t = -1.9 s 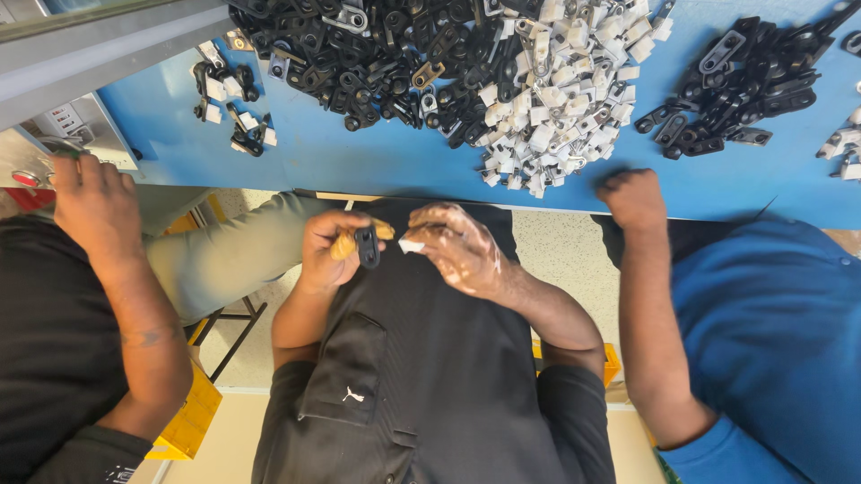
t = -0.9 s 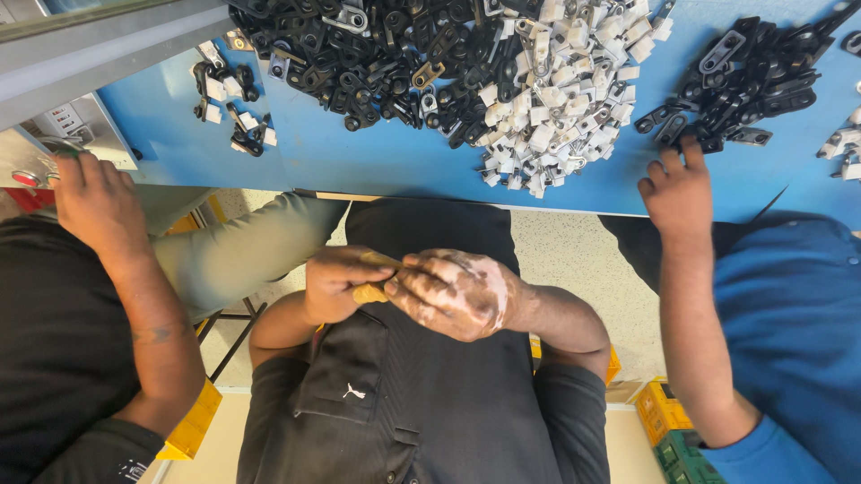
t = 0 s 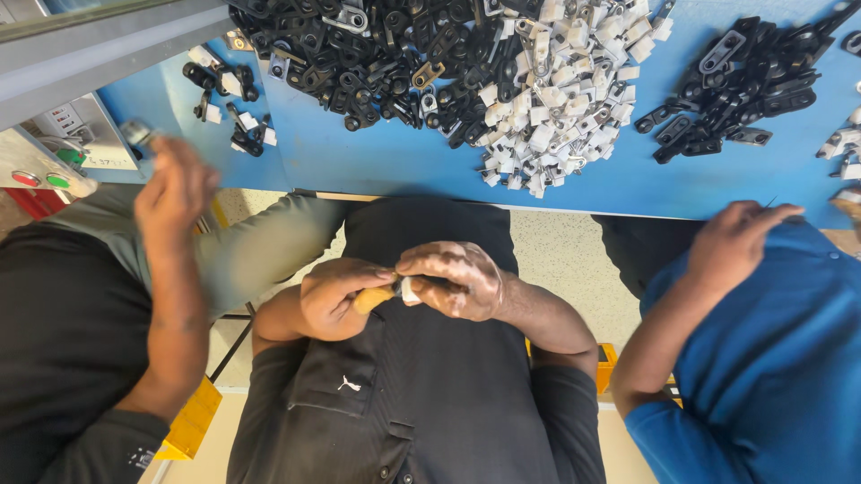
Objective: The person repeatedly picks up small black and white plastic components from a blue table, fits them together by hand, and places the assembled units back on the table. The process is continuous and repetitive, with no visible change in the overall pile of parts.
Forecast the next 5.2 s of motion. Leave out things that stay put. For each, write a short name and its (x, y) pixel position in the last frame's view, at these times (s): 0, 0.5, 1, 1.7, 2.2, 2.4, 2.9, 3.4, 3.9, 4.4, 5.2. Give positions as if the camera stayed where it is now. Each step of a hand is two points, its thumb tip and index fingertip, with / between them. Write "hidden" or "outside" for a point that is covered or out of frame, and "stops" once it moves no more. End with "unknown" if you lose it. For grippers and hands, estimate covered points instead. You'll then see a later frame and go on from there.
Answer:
black oblong plastic link: (397, 286) (404, 285) (392, 266) (393, 291) (247, 108) (255, 105) stops
black oblong plastic link: hidden hidden hidden hidden hidden hidden (377, 158) (393, 207) (391, 254) (379, 271) (390, 260)
white plastic piece with metal tab: hidden hidden hidden hidden hidden (489, 175) (433, 225) (400, 221) (404, 244) (405, 250) (406, 261)
left hand: (387, 287)/(378, 269) (386, 315)/(377, 270) (385, 278)/(367, 256) (373, 304)/(380, 267) (282, 129)/(259, 118) (357, 138)/(346, 116) (359, 177)/(366, 161) (384, 211)/(393, 198) (383, 258)/(390, 225) (377, 274)/(384, 248) (384, 268)/(371, 243)
right hand: (413, 279)/(418, 264) (400, 302)/(409, 299) (399, 285)/(409, 276) (395, 290)/(412, 290) (489, 199)/(479, 174) (489, 188)/(478, 173) (436, 241)/(428, 220) (403, 222)/(411, 217) (398, 252)/(411, 234) (404, 279)/(394, 270) (394, 289)/(413, 252)

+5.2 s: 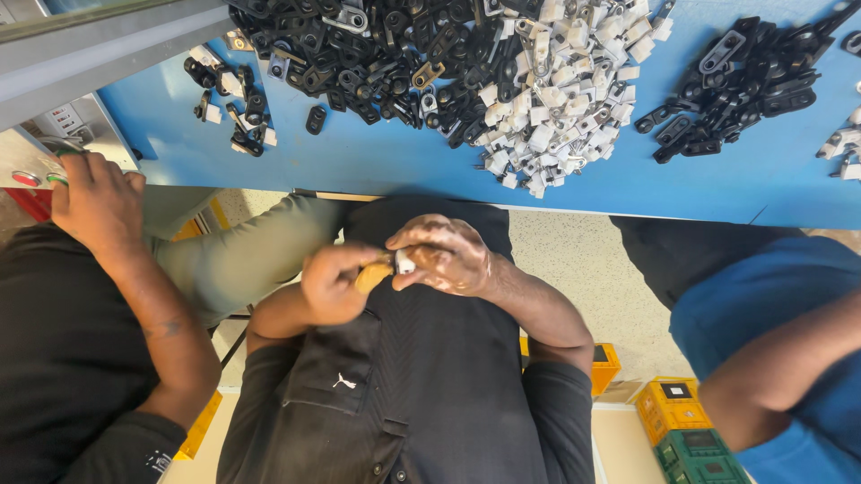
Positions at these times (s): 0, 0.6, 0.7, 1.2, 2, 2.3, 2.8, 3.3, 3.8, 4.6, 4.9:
black oblong plastic link: (390, 261) (391, 273) (386, 272) (375, 272) (385, 273) (295, 165) (213, 108) stops
white plastic piece with metal tab: (405, 262) hidden hidden hidden (392, 287) (315, 157) (222, 115) stops
black oblong plastic link: (315, 120) (315, 120) (315, 120) (315, 120) (315, 120) (315, 120) (312, 117) (372, 192) (373, 224) (314, 269) (337, 267)
white plastic piece with metal tab: hidden hidden hidden hidden hidden hidden hidden (467, 211) (441, 206) (331, 260) (359, 267)
left hand: (385, 269)/(371, 244) (381, 294)/(367, 264) (371, 288)/(357, 271) (367, 288)/(358, 273) (371, 277)/(361, 260) (309, 172)/(287, 166) (312, 124)/(307, 103) (355, 190)/(369, 170) (369, 234)/(372, 211) (315, 265)/(330, 250) (344, 254)/(360, 250)
right hand: (394, 290)/(412, 253) (393, 309)/(400, 280) (389, 301)/(396, 272) (397, 292)/(407, 276) (377, 304)/(401, 277) (426, 211)/(433, 189) (496, 191)/(491, 181) (462, 225)/(454, 208) (442, 217)/(437, 201) (354, 275)/(340, 264) (379, 285)/(374, 279)

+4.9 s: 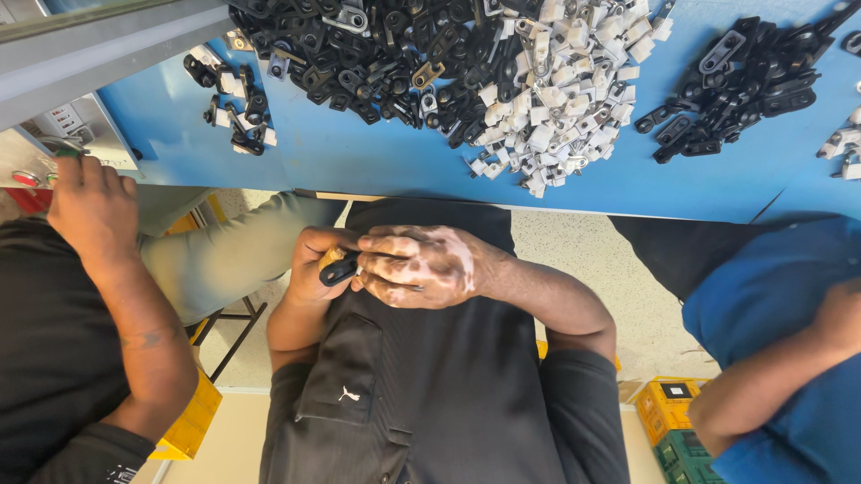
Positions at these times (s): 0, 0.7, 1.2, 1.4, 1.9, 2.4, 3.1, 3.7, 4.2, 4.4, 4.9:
black oblong plastic link: (338, 270) (357, 290) (356, 271) (367, 284) (390, 340) (373, 280) (369, 270) (373, 283) (363, 267) (370, 277) (374, 289)
white plastic piece with metal tab: (359, 269) (367, 285) (373, 297) (376, 303) (386, 360) (381, 292) (384, 282) (379, 283) (375, 283) (383, 291) (387, 303)
left hand: (344, 256)/(359, 251) (359, 286)/(371, 266) (351, 285)/(339, 259) (357, 285)/(348, 256) (370, 343)/(383, 309) (372, 270)/(357, 257) (359, 277)/(342, 261) (368, 285)/(344, 260) (341, 259)/(322, 253) (358, 313)/(348, 267) (367, 291)/(361, 259)
right hand: (379, 287)/(374, 281) (389, 308)/(373, 294) (372, 277)/(375, 278) (375, 299)/(379, 288) (405, 285)/(410, 276) (385, 302)/(379, 274) (382, 272)/(386, 270) (382, 292)/(386, 288) (390, 284)/(391, 272) (397, 287)/(393, 270) (391, 283)/(405, 285)

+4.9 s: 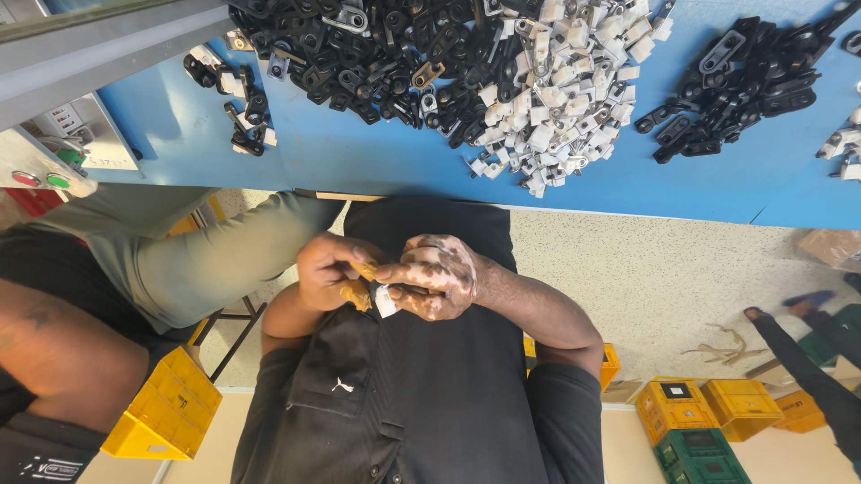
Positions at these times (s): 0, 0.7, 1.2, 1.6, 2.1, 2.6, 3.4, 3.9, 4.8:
black oblong plastic link: (373, 289) (193, 129) (193, 129) (193, 129) (193, 129) (193, 129) (193, 129) hidden hidden
white plastic piece with metal tab: (386, 302) (204, 130) (204, 130) (204, 130) (204, 130) (204, 130) (204, 130) hidden hidden
black oblong plastic link: hidden hidden (394, 145) (394, 150) (388, 152) (390, 155) (457, 200) (483, 212) (494, 258)
white plastic piece with metal tab: (478, 167) (466, 161) (440, 235) (450, 198) (442, 177) (444, 177) (481, 208) (507, 222) (510, 262)
left hand: (366, 291)/(360, 259) (346, 138)/(346, 119) (387, 165)/(399, 147) (384, 172)/(398, 153) (380, 163)/(389, 147) (382, 157)/(394, 137) (445, 194)/(457, 178) (467, 208)/(484, 190) (485, 248)/(504, 237)
right hand: (390, 283)/(404, 285) (476, 181)/(461, 166) (444, 240)/(431, 220) (446, 203)/(445, 189) (440, 179)/(444, 167) (441, 180)/(444, 168) (476, 211)/(487, 199) (501, 226)/(518, 213) (510, 254)/(518, 254)

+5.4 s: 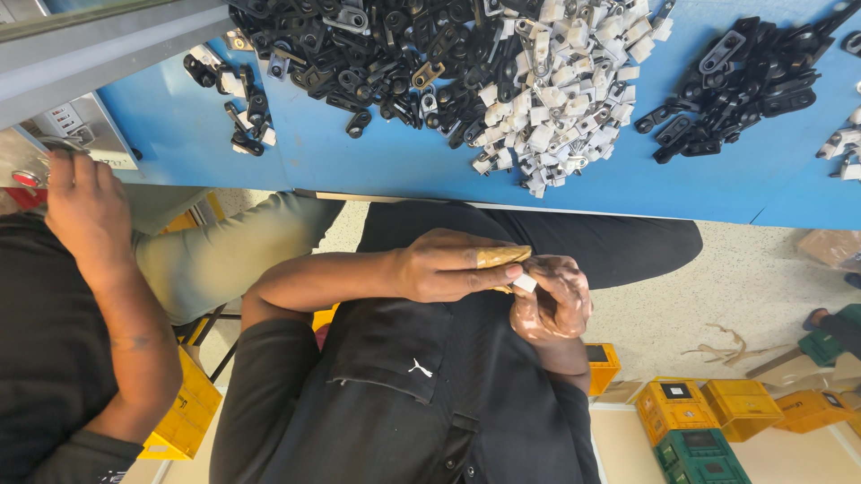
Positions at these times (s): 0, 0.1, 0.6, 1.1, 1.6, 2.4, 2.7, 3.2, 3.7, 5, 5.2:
black oblong plastic link: (511, 276) hidden hidden hidden (506, 267) (486, 268) (471, 267) (452, 280) (457, 283) (291, 104) (291, 104)
white plastic piece with metal tab: (525, 282) (525, 284) (521, 322) (521, 283) (525, 278) hidden hidden (450, 295) (460, 296) (299, 96) (299, 96)
black oblong plastic link: (358, 122) (358, 122) (358, 122) (358, 122) (358, 122) (358, 122) (358, 122) (358, 122) (358, 122) (429, 218) (427, 213)
left hand: (498, 277)/(518, 269) (499, 279)/(521, 262) (496, 317)/(521, 300) (501, 284)/(514, 258) (480, 277)/(489, 263) (474, 287)/(464, 267) (455, 291)/(451, 263) (436, 292)/(436, 262) (441, 296)/(448, 259) (417, 236)/(441, 224) (419, 229)/(426, 211)
right hand: (520, 280)/(538, 271) (517, 279)/(536, 269) (503, 320)/(537, 296) (510, 290)/(524, 275) (504, 287)/(532, 275) (486, 278)/(497, 278) (473, 269)/(479, 270) (451, 280)/(468, 294) (459, 282)/(475, 298) (471, 276)/(473, 249) (487, 272)/(488, 252)

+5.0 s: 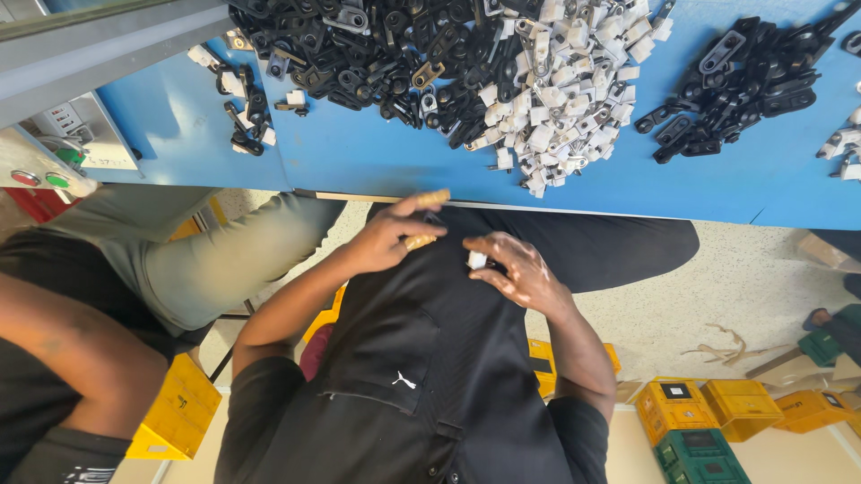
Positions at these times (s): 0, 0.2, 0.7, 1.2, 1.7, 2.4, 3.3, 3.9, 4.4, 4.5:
black oblong plastic link: (428, 221) (426, 216) (446, 236) (449, 261) (486, 256) (483, 264) (469, 270) (472, 249) (472, 257) (474, 260)
white plastic piece with metal tab: (478, 259) (491, 262) (477, 236) (465, 254) (498, 256) (494, 272) (494, 278) (469, 272) stops
left hand: (417, 238)/(440, 226) (418, 231)/(425, 213) (430, 241)/(444, 212) (451, 249)/(469, 240) (471, 265)/(485, 249) (467, 277)/(470, 253) (449, 285)/(457, 257) (458, 254)/(452, 239) (463, 262)/(454, 248) (460, 268)/(455, 249)
right hand: (471, 278)/(473, 251) (487, 274)/(487, 254) (474, 244)/(485, 228) (463, 261)/(477, 265) (489, 269)/(507, 252) (487, 283)/(505, 268) (471, 274)/(483, 268) (465, 262)/(482, 256) (474, 262)/(480, 266) (475, 262)/(480, 269)

